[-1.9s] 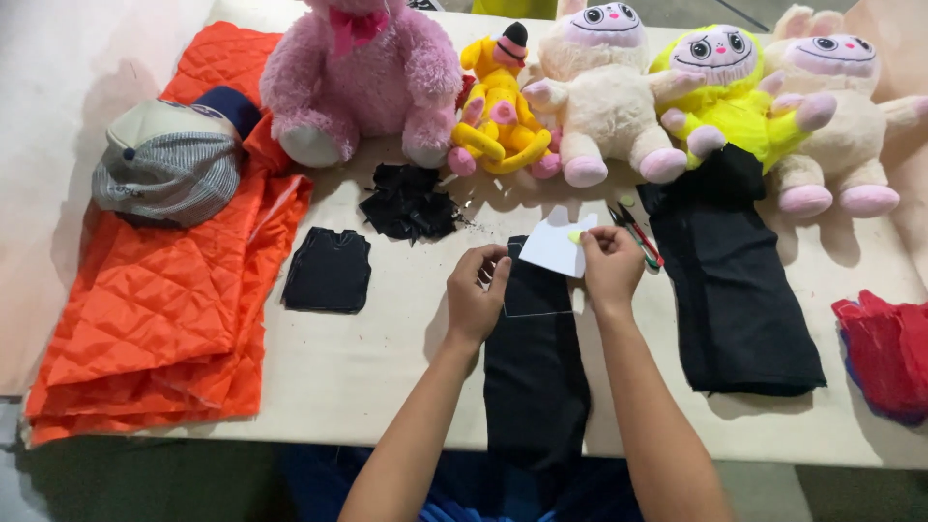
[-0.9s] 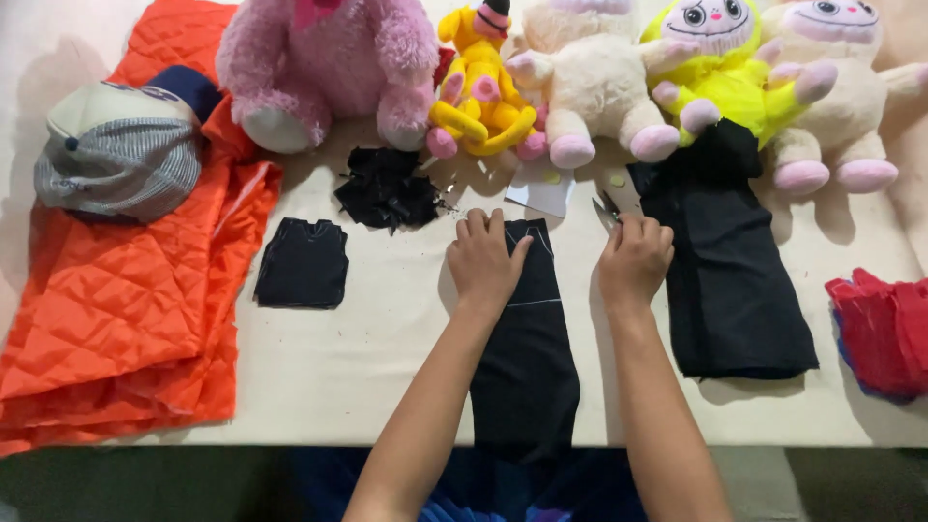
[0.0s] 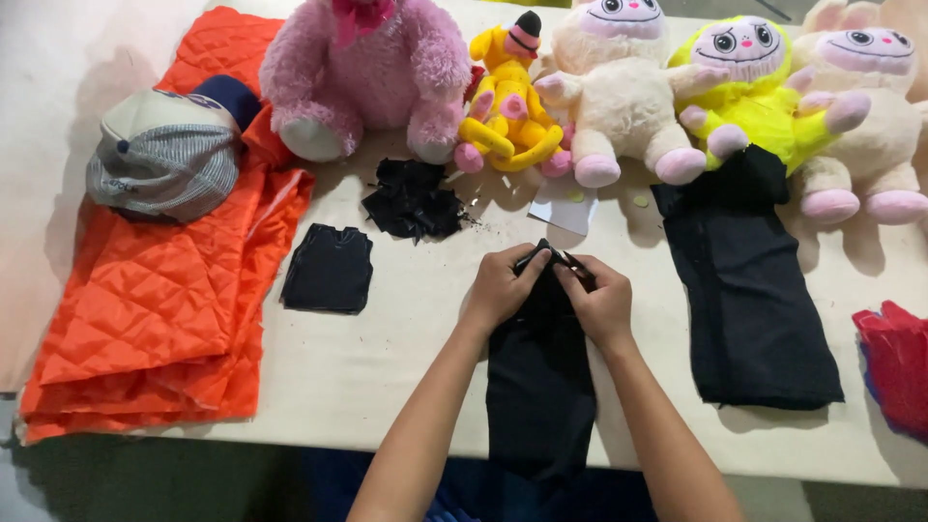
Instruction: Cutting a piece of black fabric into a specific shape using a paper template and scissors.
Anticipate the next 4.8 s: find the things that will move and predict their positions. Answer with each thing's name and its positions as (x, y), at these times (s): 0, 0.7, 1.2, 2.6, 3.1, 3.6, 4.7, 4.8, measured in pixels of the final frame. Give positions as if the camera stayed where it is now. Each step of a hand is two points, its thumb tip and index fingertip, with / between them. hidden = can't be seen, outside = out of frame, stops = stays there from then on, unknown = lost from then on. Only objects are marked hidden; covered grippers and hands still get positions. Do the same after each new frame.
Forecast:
red-handled thread snips: (574, 267) (608, 273) (600, 274) (588, 265) (562, 277) (568, 278) (558, 278) (556, 273)
left hand: (547, 248)/(543, 271) (557, 275)/(546, 237) (563, 281)/(570, 264) (546, 263)/(541, 236) (548, 265)/(532, 230) (556, 272)/(541, 230) (540, 267)/(532, 240) (536, 267)/(528, 239)
right hand: (555, 264)/(559, 263) (570, 273)/(579, 283) (569, 276)/(576, 282) (578, 269)/(564, 261) (574, 259)/(553, 279) (570, 264)/(560, 299) (563, 271)/(544, 263) (567, 271)/(544, 263)

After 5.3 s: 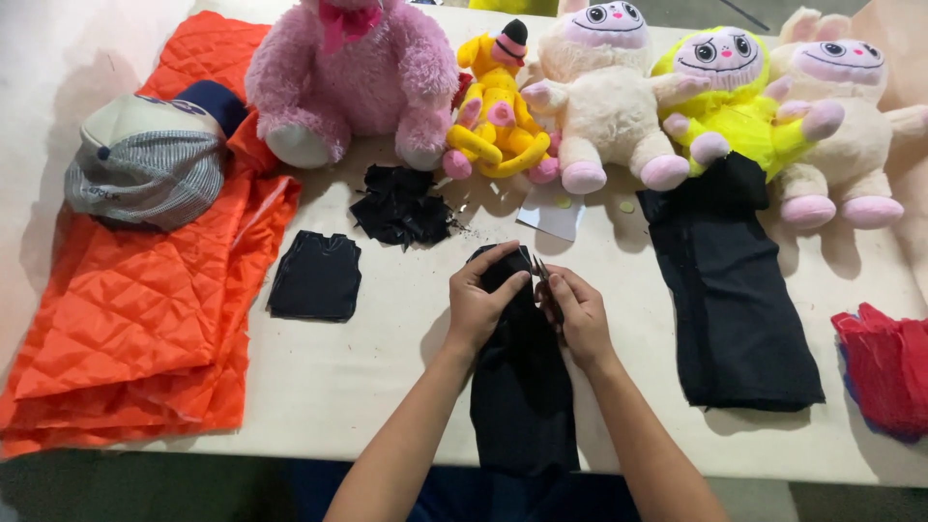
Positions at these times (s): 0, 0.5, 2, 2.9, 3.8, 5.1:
left hand: (529, 273)/(515, 240) (534, 278)/(518, 237) (539, 278)/(515, 235) (541, 281)/(520, 236) (541, 291)/(527, 241) (547, 297)/(534, 244)

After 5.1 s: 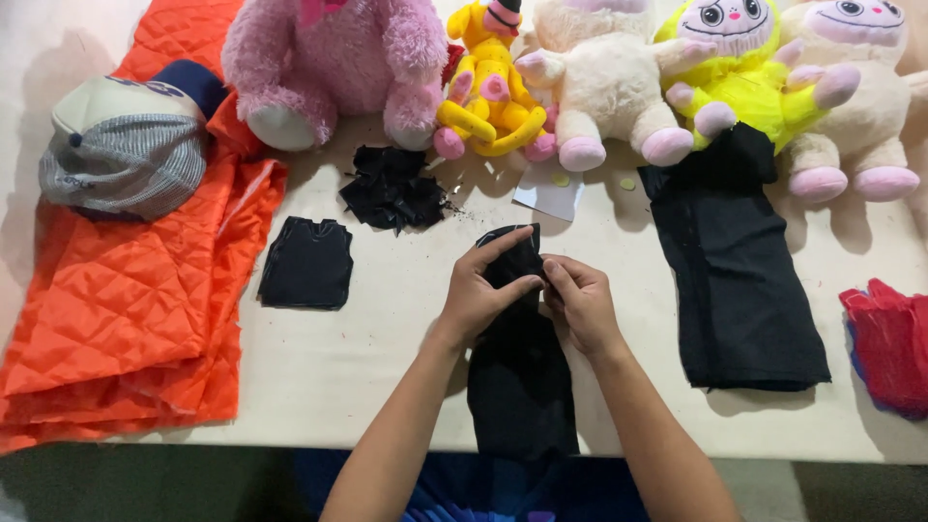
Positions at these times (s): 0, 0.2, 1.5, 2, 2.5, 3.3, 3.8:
red-handled thread snips: (547, 277) (547, 278) (553, 277) (556, 275) (560, 274) (563, 272) (595, 254)
left hand: (543, 282)/(529, 226) (548, 287)/(536, 229) (553, 293)/(531, 223) (558, 298)/(538, 224) (560, 301)/(539, 226) (565, 303)/(544, 222) (558, 299)/(534, 215)
right hand: (549, 263)/(531, 258) (549, 262)/(529, 258) (555, 256)/(536, 253) (555, 252)/(536, 251) (558, 252)/(538, 250) (561, 249)/(542, 254) (598, 236)/(567, 237)

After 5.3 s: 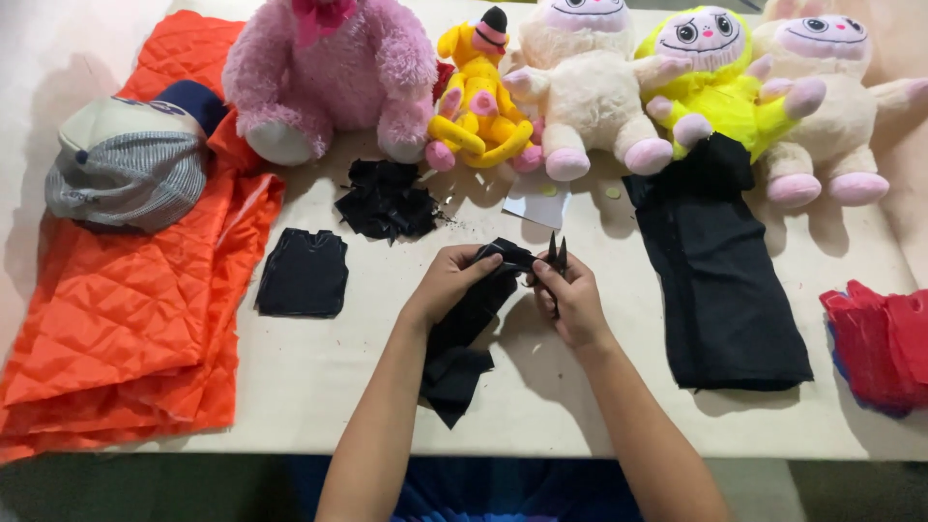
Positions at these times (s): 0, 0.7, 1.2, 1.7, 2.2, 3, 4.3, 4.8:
red-handled thread snips: (557, 264) (555, 264) (550, 255) (542, 261) (546, 260) (527, 280) stops
left hand: (506, 256)/(502, 274) (517, 274)/(512, 263) (505, 260)/(513, 241) (487, 252)/(507, 240) (501, 255)/(500, 229) (513, 274)/(508, 236) stops
right hand: (537, 264)/(536, 263) (535, 262)/(536, 262) (529, 257)/(530, 262) (526, 264)/(525, 264) (536, 263)/(522, 264) (534, 263)/(524, 296) stops

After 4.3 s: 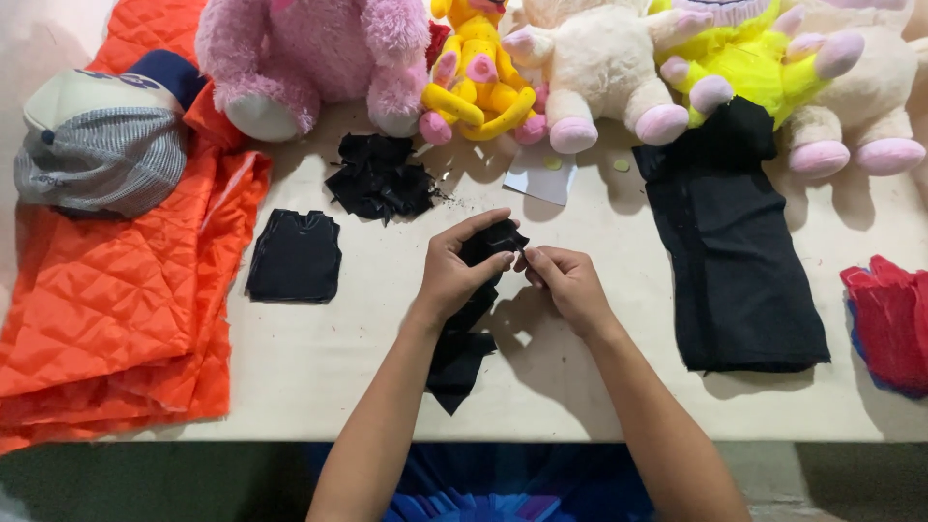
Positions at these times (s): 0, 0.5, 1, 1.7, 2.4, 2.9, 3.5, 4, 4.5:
red-handled thread snips: (526, 260) (526, 261) (524, 261) (527, 261) (531, 263) (531, 263) (531, 261) (542, 247) (559, 251)
chalk-marked black fabric strip: (470, 310) (471, 311) (469, 312) (470, 312) (471, 313) (471, 314) (473, 312) (468, 310) (491, 296)
left hand: (515, 255)/(507, 207) (517, 259)/(511, 209) (522, 265)/(516, 211) (524, 265)/(515, 209) (526, 268)/(517, 212) (530, 270)/(521, 212) (533, 271)/(526, 214) (514, 261)/(501, 203) (536, 289)/(504, 187)
right hand: (530, 246)/(529, 283) (529, 249)/(528, 285) (528, 252)/(528, 285) (530, 252)/(528, 285) (533, 254)/(525, 284) (534, 251)/(526, 279) (534, 253)/(528, 282) (550, 241)/(533, 259) (527, 258)/(529, 258)

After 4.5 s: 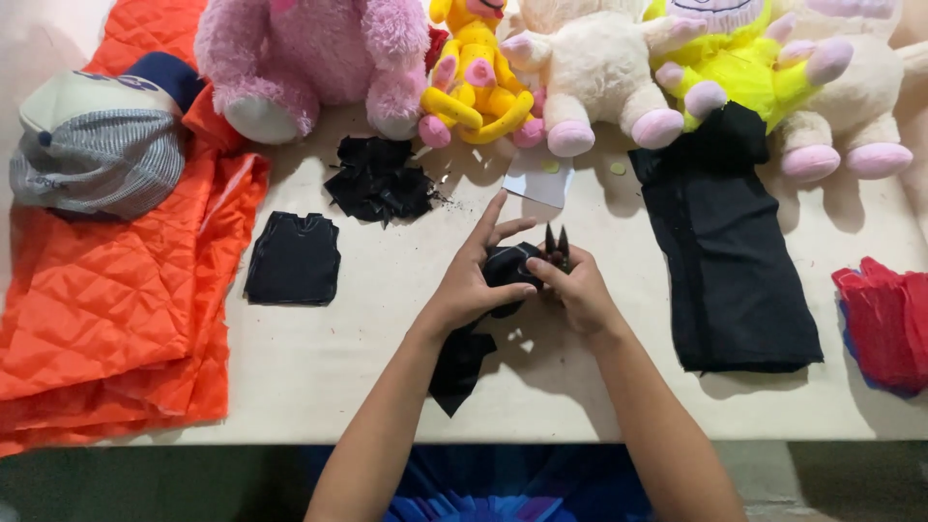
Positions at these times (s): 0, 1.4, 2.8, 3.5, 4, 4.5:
red-handled thread snips: (557, 252) (612, 235) (697, 263) (596, 256) (618, 246) (582, 245)
chalk-marked black fabric strip: (490, 297) (529, 247) (608, 213) (547, 240) (545, 218) (517, 235)
left hand: (534, 290)/(502, 189) (563, 309)/(547, 319) (469, 228)/(481, 209) (552, 255)/(598, 273) (452, 232)/(465, 219) (471, 227)/(470, 198)
right hand: (525, 259)/(527, 260) (584, 230)/(584, 242) (730, 229)/(704, 212) (576, 271)/(554, 269) (598, 241)/(582, 252) (555, 249)/(553, 251)

